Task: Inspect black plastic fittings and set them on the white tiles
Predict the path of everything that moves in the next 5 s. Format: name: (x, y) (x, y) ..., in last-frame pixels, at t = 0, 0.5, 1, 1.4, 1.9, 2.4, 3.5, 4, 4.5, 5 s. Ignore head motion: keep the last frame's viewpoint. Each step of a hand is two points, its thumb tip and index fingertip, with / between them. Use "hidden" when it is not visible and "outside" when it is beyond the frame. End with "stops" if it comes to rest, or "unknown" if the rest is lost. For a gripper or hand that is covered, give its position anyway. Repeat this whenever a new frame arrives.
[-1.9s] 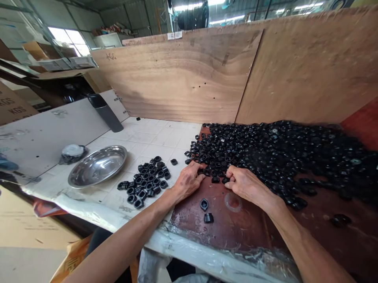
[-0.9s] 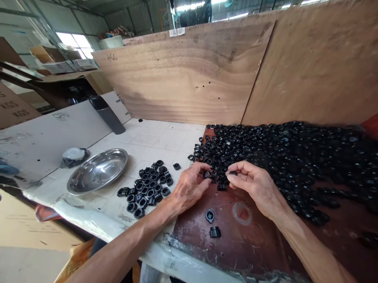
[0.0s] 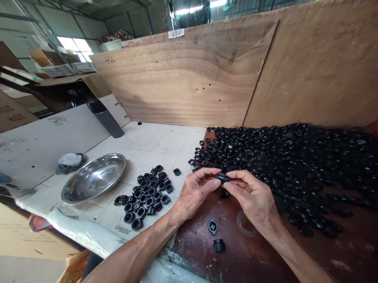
black plastic fitting: (223, 178) (224, 181) (220, 179) (221, 180) (222, 184) (224, 184) (208, 163) (193, 211) hidden hidden
left hand: (223, 181)/(221, 173) (225, 186)/(224, 180) (223, 183)/(220, 177) (224, 185)/(222, 179) (221, 189)/(226, 182) (223, 188)/(224, 181) (206, 164)/(206, 160) (194, 210)/(205, 202) (176, 196)/(182, 192) (196, 181)/(197, 164)
right hand: (224, 182)/(227, 177) (228, 182)/(226, 174) (227, 185)/(231, 198) (226, 186)/(226, 187) (226, 180)/(227, 192) (226, 180)/(226, 191) (214, 212)/(221, 214) (210, 231)/(205, 212) (229, 202)/(231, 204) (245, 199)/(239, 188)

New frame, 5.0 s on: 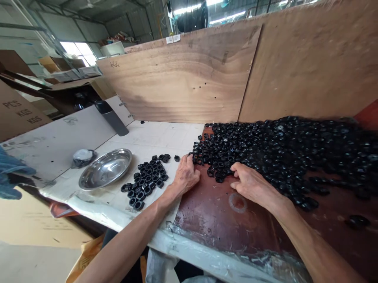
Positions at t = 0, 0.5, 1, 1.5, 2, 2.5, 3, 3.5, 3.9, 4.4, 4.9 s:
black plastic fitting: hidden (228, 180) (227, 179) (224, 180) (213, 177) stops
left hand: (194, 170)/(195, 155) (207, 186)/(210, 171) (214, 183)/(207, 183) (207, 185)/(208, 179) (210, 183)/(211, 175) (210, 180)/(212, 170) (211, 178)/(211, 169) (212, 180)/(211, 171) stops
right hand: (236, 182)/(231, 174) (233, 184)/(225, 180) (228, 181)/(225, 179) (223, 182)/(221, 177) (215, 180)/(214, 176) (214, 176)/(213, 173) (214, 174)/(213, 173) (215, 172)/(214, 167) (216, 174)/(214, 172) (216, 173)/(212, 176) (216, 170)/(219, 185)

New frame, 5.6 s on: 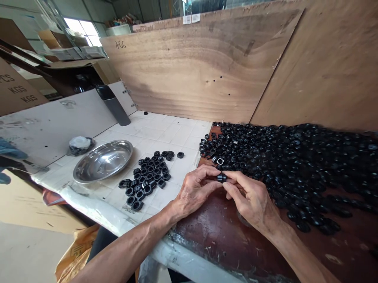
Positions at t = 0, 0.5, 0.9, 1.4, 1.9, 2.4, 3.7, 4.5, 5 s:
black plastic fitting: (221, 178) (221, 179) (223, 181) (221, 179) (211, 198) (209, 204) stops
black plastic fitting: hidden hidden hidden hidden hidden (230, 193) (223, 181) stops
left hand: (221, 184)/(221, 176) (221, 183)/(220, 175) (223, 187)/(223, 177) (224, 185)/(222, 176) (214, 198)/(212, 198) (214, 184)/(214, 180) (224, 188)/(221, 174) (224, 189)/(221, 177) (225, 191)/(222, 178)
right hand: (227, 181)/(224, 179) (225, 184)/(229, 189) (229, 178)/(229, 191) (227, 183)/(226, 179) (235, 187)/(243, 197) (230, 195)/(231, 197) (229, 184)/(226, 181) (228, 182)/(225, 181) (227, 179)/(227, 173)

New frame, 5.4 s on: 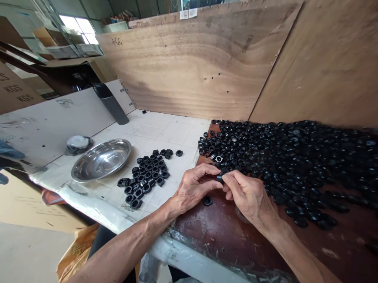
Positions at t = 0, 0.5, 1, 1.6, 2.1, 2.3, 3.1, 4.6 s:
left hand: (223, 187)/(219, 175) (223, 186)/(220, 175) (221, 182)/(217, 172) (225, 187)/(221, 176) (222, 185)/(220, 174) (224, 186)/(222, 175) (219, 191)/(224, 183) (210, 180)/(216, 175)
right hand: (227, 177)/(225, 188) (227, 178)/(226, 190) (224, 179)/(230, 192) (227, 177)/(226, 180) (224, 178)/(223, 180) (224, 174)/(225, 183) (225, 176)/(228, 185) (232, 181)/(231, 181)

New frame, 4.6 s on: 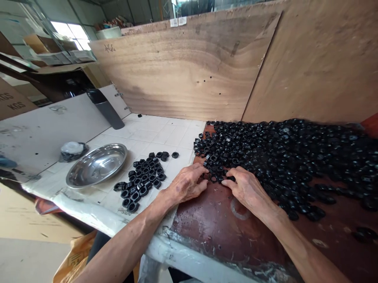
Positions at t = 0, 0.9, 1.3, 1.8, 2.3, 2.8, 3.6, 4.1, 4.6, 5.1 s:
black plastic fitting: (224, 178) (222, 169) (217, 171) (218, 175) (217, 174) (215, 173) (213, 172) (215, 173) (189, 176) (168, 179)
left hand: (205, 180)/(211, 174) (212, 161)/(211, 154) (217, 176)/(216, 168) (218, 180)/(219, 172) (218, 178)/(218, 171) (216, 177)/(217, 169) (217, 176)/(216, 170) (216, 178)/(216, 171) (199, 210)/(208, 207) (203, 184)/(203, 185)
right hand: (227, 180)/(226, 179) (221, 173)/(221, 166) (220, 175)/(219, 171) (224, 171)/(223, 177) (222, 175)/(221, 177) (220, 176)/(220, 179) (219, 176)/(222, 183) (219, 177)/(219, 176) (231, 173)/(236, 179) (224, 188)/(220, 185)

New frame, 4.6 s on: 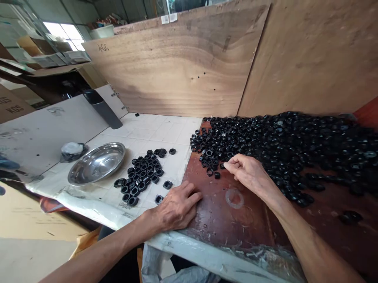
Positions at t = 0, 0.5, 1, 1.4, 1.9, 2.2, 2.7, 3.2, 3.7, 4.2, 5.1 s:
black plastic fitting: (184, 170) (165, 173) stops
black plastic fitting: hidden (218, 176) (213, 169) (210, 170) (209, 167) (210, 171) (209, 169) (209, 167) (208, 166) (210, 171) (190, 184)
left hand: (195, 200)/(203, 198) (198, 177)/(198, 177) (210, 176)/(211, 173) (210, 175)/(208, 170) (212, 172)/(208, 166) (212, 176)/(211, 170) (210, 174)/(210, 166) (209, 171)/(209, 165) (208, 171)/(208, 164) (210, 174)/(212, 167) (186, 184)/(193, 184)
right hand: (224, 165)/(229, 171) (219, 180)/(215, 177) (217, 171)/(216, 171) (213, 169)/(216, 172) (212, 168)/(212, 165) (212, 166)/(221, 178) (214, 167)/(217, 176) (216, 165)/(221, 182) (213, 169)/(217, 174) (213, 166)/(216, 177) (210, 170)/(215, 179)

